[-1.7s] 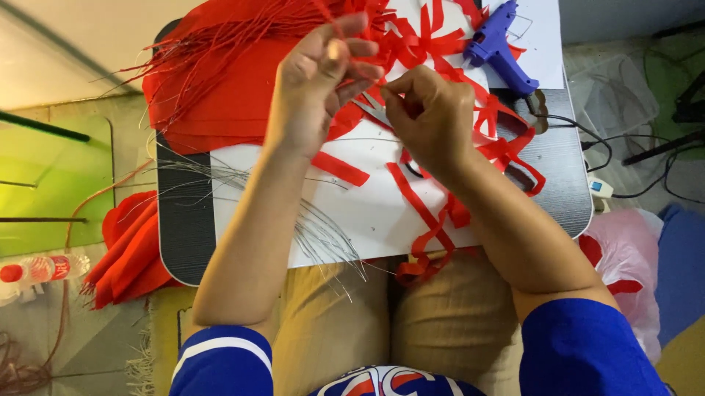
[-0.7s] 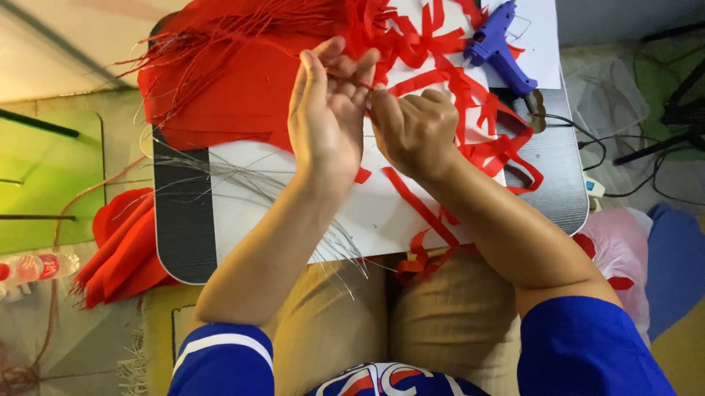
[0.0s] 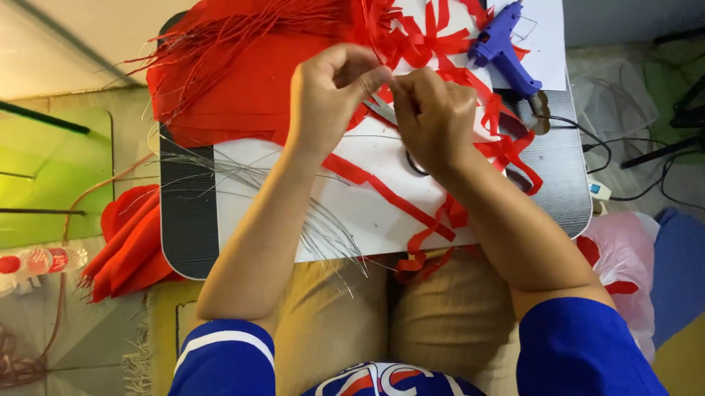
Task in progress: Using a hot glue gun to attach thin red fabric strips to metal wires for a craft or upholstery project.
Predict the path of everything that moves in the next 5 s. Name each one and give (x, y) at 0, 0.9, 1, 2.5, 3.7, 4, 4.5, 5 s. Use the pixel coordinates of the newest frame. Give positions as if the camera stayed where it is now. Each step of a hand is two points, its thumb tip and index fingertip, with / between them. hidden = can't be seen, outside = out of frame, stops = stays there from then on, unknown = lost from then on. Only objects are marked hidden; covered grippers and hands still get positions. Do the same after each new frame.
red-wrapped metal wire: (377, 55) (327, 61) (333, 55) (357, 49) (338, 49) (319, 61) (323, 43) (380, 50)
thin red fabric strip: (399, 86) (421, 173) (420, 174) (408, 166) (405, 95) (399, 98) (414, 179) (414, 96)
left hand: (384, 65)/(378, 57) (348, 80)/(349, 85) (351, 70)/(351, 73) (362, 64)/(378, 44) (381, 70)/(373, 57) (362, 56)/(362, 52) (317, 31)/(341, 23) (376, 63)/(372, 42)
right hand: (395, 80)/(403, 102) (371, 130)/(379, 145) (370, 121)/(375, 133) (387, 100)/(391, 114) (400, 80)/(404, 97) (404, 78)/(403, 102) (358, 110)/(366, 124) (398, 76)/(404, 97)

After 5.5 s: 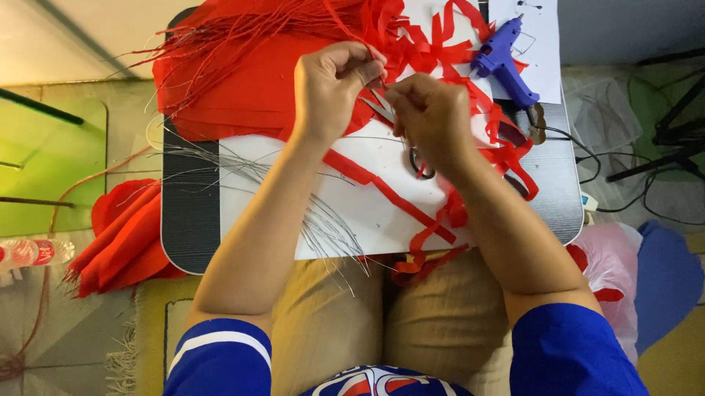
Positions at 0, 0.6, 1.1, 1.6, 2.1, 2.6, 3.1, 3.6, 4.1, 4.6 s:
red-wrapped metal wire: (363, 46) (385, 57) (367, 47) (357, 51) (349, 54) (350, 47) (343, 46) (380, 55) (361, 49) (362, 53)
thin red fabric strip: (414, 154) (413, 105) (433, 158) (405, 107) (445, 173) (404, 88) (427, 158) (410, 102) (431, 154) (405, 112)
left hand: (383, 63)/(385, 64) (400, 76)/(397, 66) (386, 68)/(393, 63) (369, 53)/(378, 53) (363, 66)/(369, 74) (366, 46)/(378, 55) (341, 38)/(350, 43) (394, 64)/(387, 64) (377, 62)/(383, 57) (373, 61)/(374, 56)
right hand: (389, 91)/(393, 103) (392, 91)/(407, 107) (386, 109)/(392, 115) (386, 95)/(396, 108) (388, 119)/(390, 130) (423, 87)/(413, 111) (376, 107)/(385, 121) (412, 80)/(412, 100) (390, 96)/(393, 105) (393, 90)/(401, 109)

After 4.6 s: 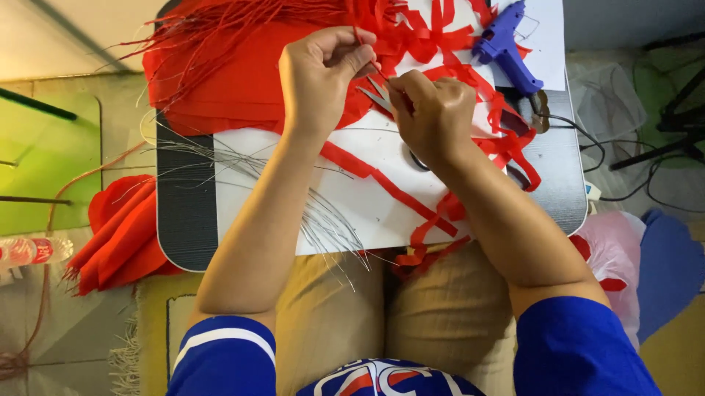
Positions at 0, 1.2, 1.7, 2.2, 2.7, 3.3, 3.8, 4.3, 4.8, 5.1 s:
red-wrapped metal wire: (359, 40) (345, 29) (346, 40) (360, 32) (308, 28) (349, 35) (344, 27) (351, 40) stops
thin red fabric strip: (405, 101) (437, 147) (409, 91) (425, 84) (398, 94) (404, 88) (431, 138) (404, 92) (413, 77) (412, 79)
left hand: (371, 48)/(372, 42) (369, 42)/(381, 26) (381, 47)/(383, 54) (365, 36)/(376, 43) (292, 8)/(303, 13) (374, 44)/(368, 52) (361, 34)/(368, 33) (387, 53)/(384, 59) (381, 55)/(386, 58) (390, 71)/(387, 65)
right hand: (393, 78)/(401, 97) (389, 86)/(390, 100) (389, 71)/(398, 77) (400, 74)/(409, 86) (370, 91)/(389, 112) (396, 79)/(403, 99) (389, 80)/(384, 91) (395, 71)/(399, 87) (388, 77)/(392, 83) (386, 77)/(399, 91)

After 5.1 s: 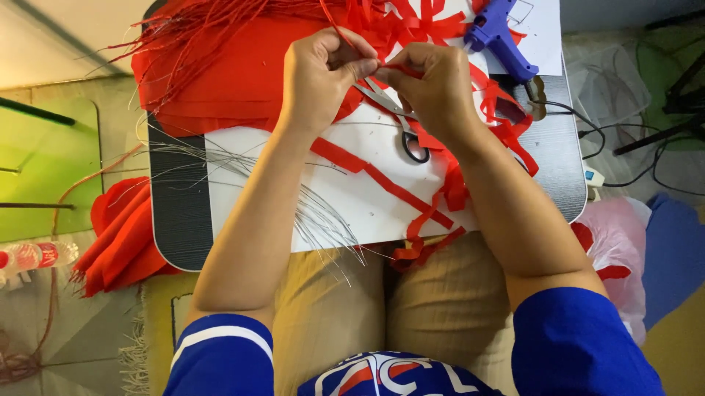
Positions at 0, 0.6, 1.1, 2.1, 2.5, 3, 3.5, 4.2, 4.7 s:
red-wrapped metal wire: (337, 31) (302, 6) (329, 39) (298, 47) (268, 25) (249, 20) (253, 70) (243, 57) (298, 102)
thin red fabric strip: (401, 70) (389, 31) (383, 53) (380, 60) (341, 3) outside (322, 7) (325, 3) (343, 21)
black-handled scissors: (398, 112) (398, 112) (398, 112) (398, 112) (398, 112) (399, 113) (401, 116) (443, 83) (388, 111)
left hand: (378, 62)/(374, 57) (361, 41)/(355, 35) (388, 58)/(382, 42) (379, 64)/(381, 61) (294, 6)/(297, 9) outside/(261, 7) (273, 49)/(283, 57) (281, 23)/(288, 61) (315, 66)/(319, 61)
right hand: (375, 69)/(388, 83) (432, 20)/(422, 29) (395, 60)/(395, 62) (399, 54)/(397, 57) (422, 115)/(423, 103) (436, 126)/(431, 132) (429, 146)/(427, 129) (454, 137)/(420, 100) (395, 172)/(375, 139)

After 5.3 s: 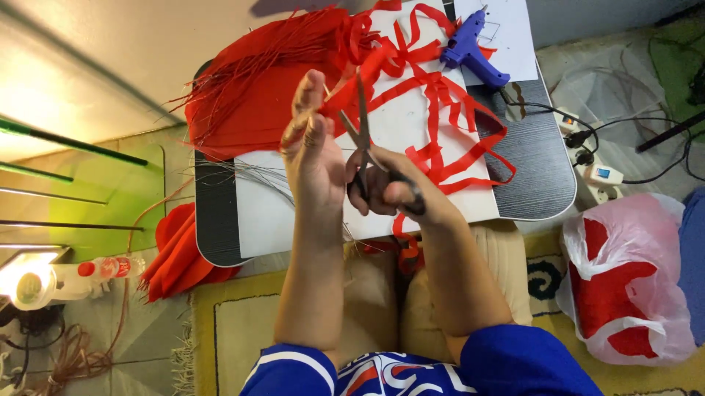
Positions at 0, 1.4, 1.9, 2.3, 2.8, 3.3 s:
red-wrapped metal wire: (303, 126) (316, 95) (326, 107) (329, 107) (324, 102) (318, 55)
thin red fabric strip: (352, 86) (365, 170) (370, 193) (367, 190) (367, 188) (356, 248)
black-handled scissors: (365, 147) (408, 182) (396, 191) (399, 191) (398, 182) (411, 130)
left hand: (316, 110)/(315, 93) (361, 141)/(352, 139) (373, 164)/(366, 163) (372, 164)/(366, 163) (369, 156)/(365, 153) (356, 85)/(354, 82)
right hand: (397, 192)/(348, 169) (422, 233)/(419, 197) (413, 238)/(409, 203) (417, 241)/(413, 205) (421, 238)/(413, 195) (405, 169)/(434, 141)

